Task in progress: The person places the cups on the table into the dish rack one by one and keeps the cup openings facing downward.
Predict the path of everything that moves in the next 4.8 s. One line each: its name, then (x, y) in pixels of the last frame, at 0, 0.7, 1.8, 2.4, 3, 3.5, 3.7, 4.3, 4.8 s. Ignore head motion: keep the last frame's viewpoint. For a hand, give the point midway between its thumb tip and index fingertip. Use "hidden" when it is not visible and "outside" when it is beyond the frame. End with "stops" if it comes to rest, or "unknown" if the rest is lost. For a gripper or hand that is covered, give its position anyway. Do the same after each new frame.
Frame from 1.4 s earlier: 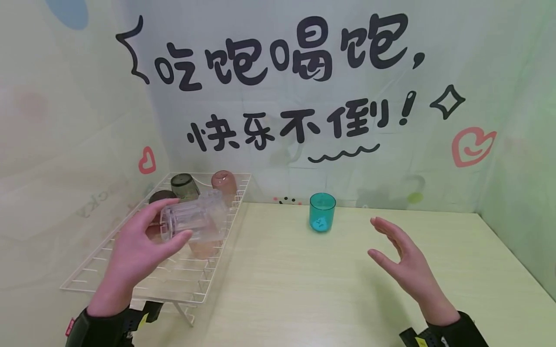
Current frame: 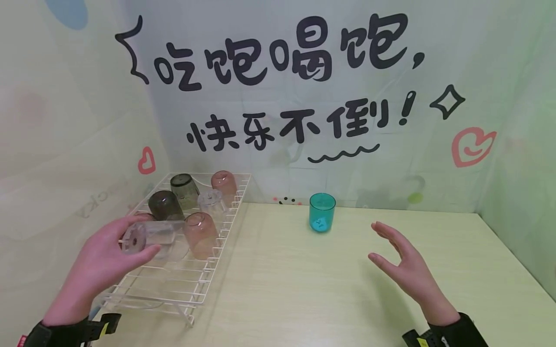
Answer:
large clear plastic cup: (156, 241) (149, 248) (145, 254) (139, 260) (134, 262) (130, 264) (129, 264) (128, 264) (121, 264)
left hand: (156, 230) (150, 234) (147, 242) (139, 244) (135, 248) (131, 251) (130, 250) (133, 248) (134, 243)
right hand: (366, 238) (361, 236) (346, 225) (341, 223) (337, 217) (334, 215) (332, 214) (328, 212) (326, 213)

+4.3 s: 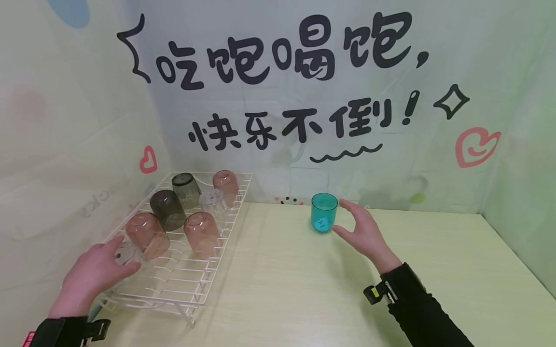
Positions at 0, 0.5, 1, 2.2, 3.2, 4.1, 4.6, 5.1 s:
left hand: (134, 247) (135, 242) (141, 235) (174, 240) (214, 237) (226, 236) (232, 234) (241, 233)
right hand: (330, 212) (328, 213) (322, 213) (313, 213) (314, 216) (322, 225) (322, 229) (325, 231)

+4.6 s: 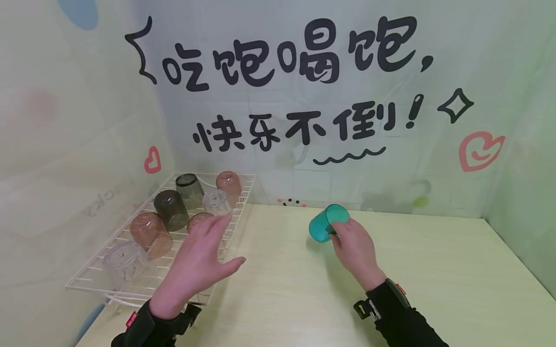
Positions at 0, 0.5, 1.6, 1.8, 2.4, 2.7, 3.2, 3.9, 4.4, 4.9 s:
teal plastic cup: (329, 224) (329, 223) (324, 223) (320, 226) (314, 231) (312, 232) (315, 230) (313, 232) (313, 232) (302, 229)
left hand: (236, 235) (245, 234) (270, 229) (275, 230) (285, 229) (288, 230) (294, 230) (295, 224) (294, 224) (285, 223)
right hand: (325, 231) (328, 233) (329, 238) (327, 242) (325, 245) (324, 245) (326, 243) (323, 245) (331, 242) (333, 242)

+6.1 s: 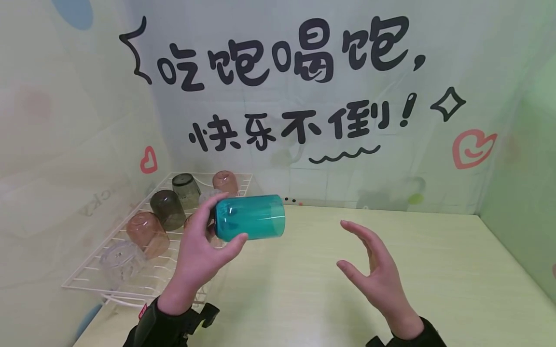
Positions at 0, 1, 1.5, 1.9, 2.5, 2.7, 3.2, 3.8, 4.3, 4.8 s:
teal plastic cup: (249, 218) (213, 223) (197, 229) (192, 235) (188, 247) (186, 250) (181, 258) (180, 261) (181, 269) (183, 271)
left hand: (235, 214) (202, 217) (189, 222) (186, 227) (184, 237) (183, 239) (179, 245) (177, 246) (179, 255) (184, 257)
right hand: (338, 242) (344, 247) (349, 251) (351, 254) (354, 257) (355, 258) (358, 259) stops

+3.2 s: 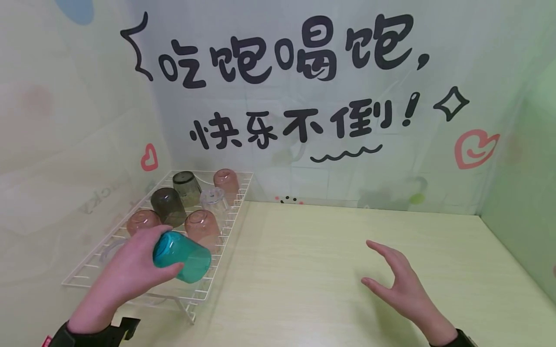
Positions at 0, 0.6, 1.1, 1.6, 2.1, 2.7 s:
teal plastic cup: (182, 256) (181, 259) (181, 267) stops
left hand: (180, 244) (178, 245) (180, 253) (185, 255) (189, 252) (195, 240)

